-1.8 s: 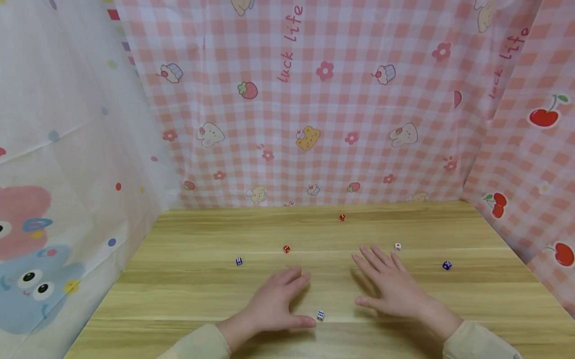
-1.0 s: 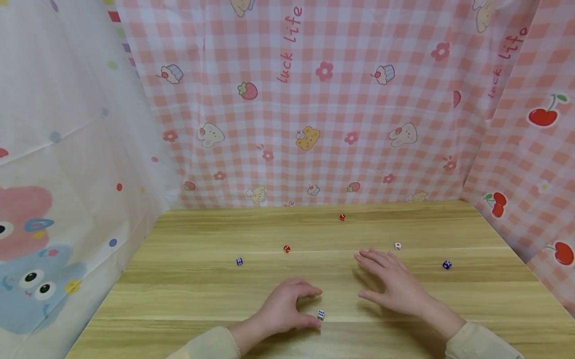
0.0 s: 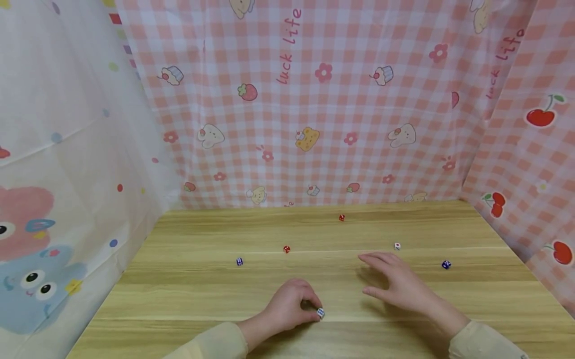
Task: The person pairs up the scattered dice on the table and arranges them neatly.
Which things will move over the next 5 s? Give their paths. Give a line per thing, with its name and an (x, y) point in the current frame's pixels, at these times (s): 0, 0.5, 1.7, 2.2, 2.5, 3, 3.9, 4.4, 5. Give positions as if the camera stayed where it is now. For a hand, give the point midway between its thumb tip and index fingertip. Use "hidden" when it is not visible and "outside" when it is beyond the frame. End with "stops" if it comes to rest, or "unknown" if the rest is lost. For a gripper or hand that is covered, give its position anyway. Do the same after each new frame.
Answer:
white die with a red dot on top: (397, 245) (397, 245) (397, 245) (397, 245) (397, 245) (397, 245) (395, 247) (391, 255) (376, 267)
right hand: (356, 268) (362, 265) (390, 239) (390, 235) (389, 238) (390, 242) (389, 245) (384, 253) (369, 265)

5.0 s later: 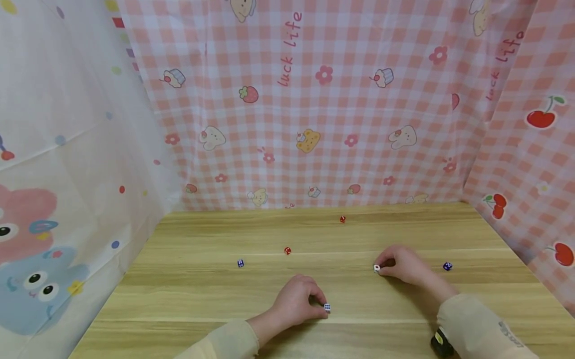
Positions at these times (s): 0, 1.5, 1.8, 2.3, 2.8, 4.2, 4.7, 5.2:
white die with a red dot on top: (376, 268) (347, 299) (340, 305) (335, 308) stops
left hand: (324, 305) (324, 305) (324, 305) (324, 304) (323, 304) (282, 288) (249, 269) (238, 255)
right hand: (370, 266) (342, 296) (337, 301) (332, 304) stops

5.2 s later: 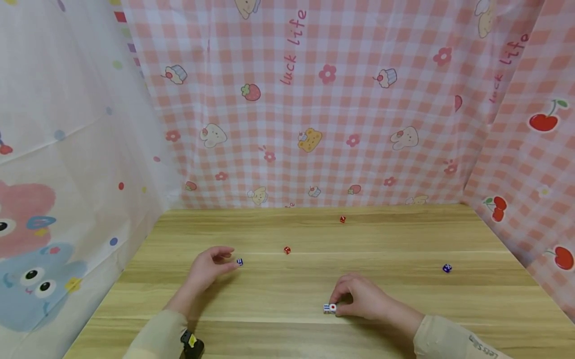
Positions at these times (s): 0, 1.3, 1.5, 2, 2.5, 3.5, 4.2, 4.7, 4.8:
blue die with six on top: (240, 262) (242, 263) (247, 266) (262, 270) (276, 274) (303, 284) (314, 288) (320, 292) (322, 293)
left hand: (238, 254) (244, 261) (248, 262) (262, 267) (276, 272) (301, 281) (311, 286) (317, 289) (318, 289)

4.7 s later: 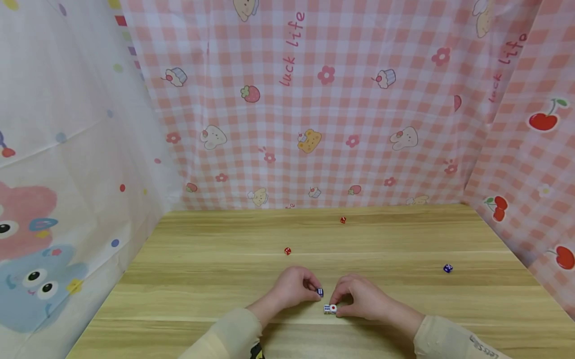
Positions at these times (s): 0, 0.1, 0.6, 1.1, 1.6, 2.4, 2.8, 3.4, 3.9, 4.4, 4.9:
right hand: (330, 305) (330, 305) (330, 305) (330, 305) (330, 305) (349, 293) (369, 287) (414, 258) (431, 260) (436, 262) (437, 264)

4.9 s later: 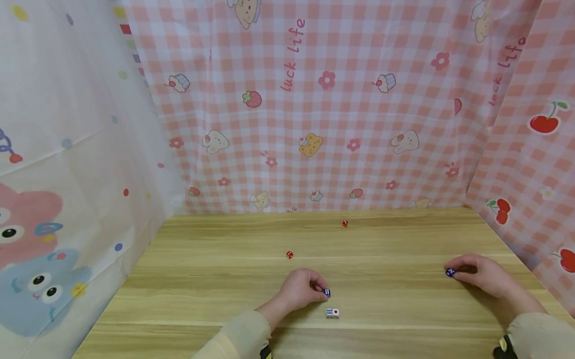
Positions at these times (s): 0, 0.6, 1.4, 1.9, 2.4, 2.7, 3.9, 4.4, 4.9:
blue die with five on top: (450, 272) (436, 276) (408, 281) (388, 285) (371, 286) (360, 288) (340, 292) stops
left hand: (324, 291) (324, 290) (324, 291) (324, 290) (324, 291) (324, 291) (324, 290) (321, 288) (308, 272)
right hand: (440, 267) (427, 271) (399, 278) (381, 282) (365, 283) (355, 285) (336, 287) (335, 287) (331, 288)

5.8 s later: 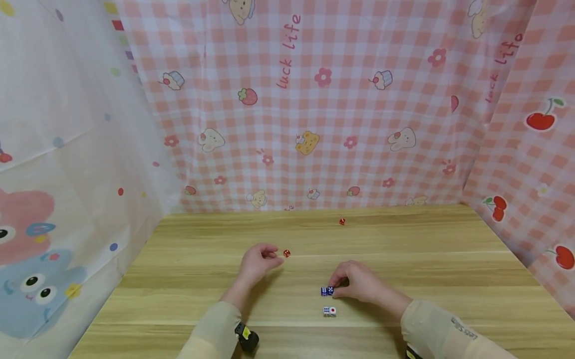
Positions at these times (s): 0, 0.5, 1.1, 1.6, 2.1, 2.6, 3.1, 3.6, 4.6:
red die: (287, 253) (287, 253) (287, 253) (286, 253) (290, 257) (301, 262) (312, 268) (320, 274) (323, 278)
left hand: (279, 252) (281, 252) (285, 251) (286, 252) (289, 255) (298, 260) (310, 266) (317, 271) (320, 275)
right hand: (327, 287) (327, 287) (327, 288) (327, 288) (327, 287) (327, 287) (327, 287) (327, 287) (334, 276)

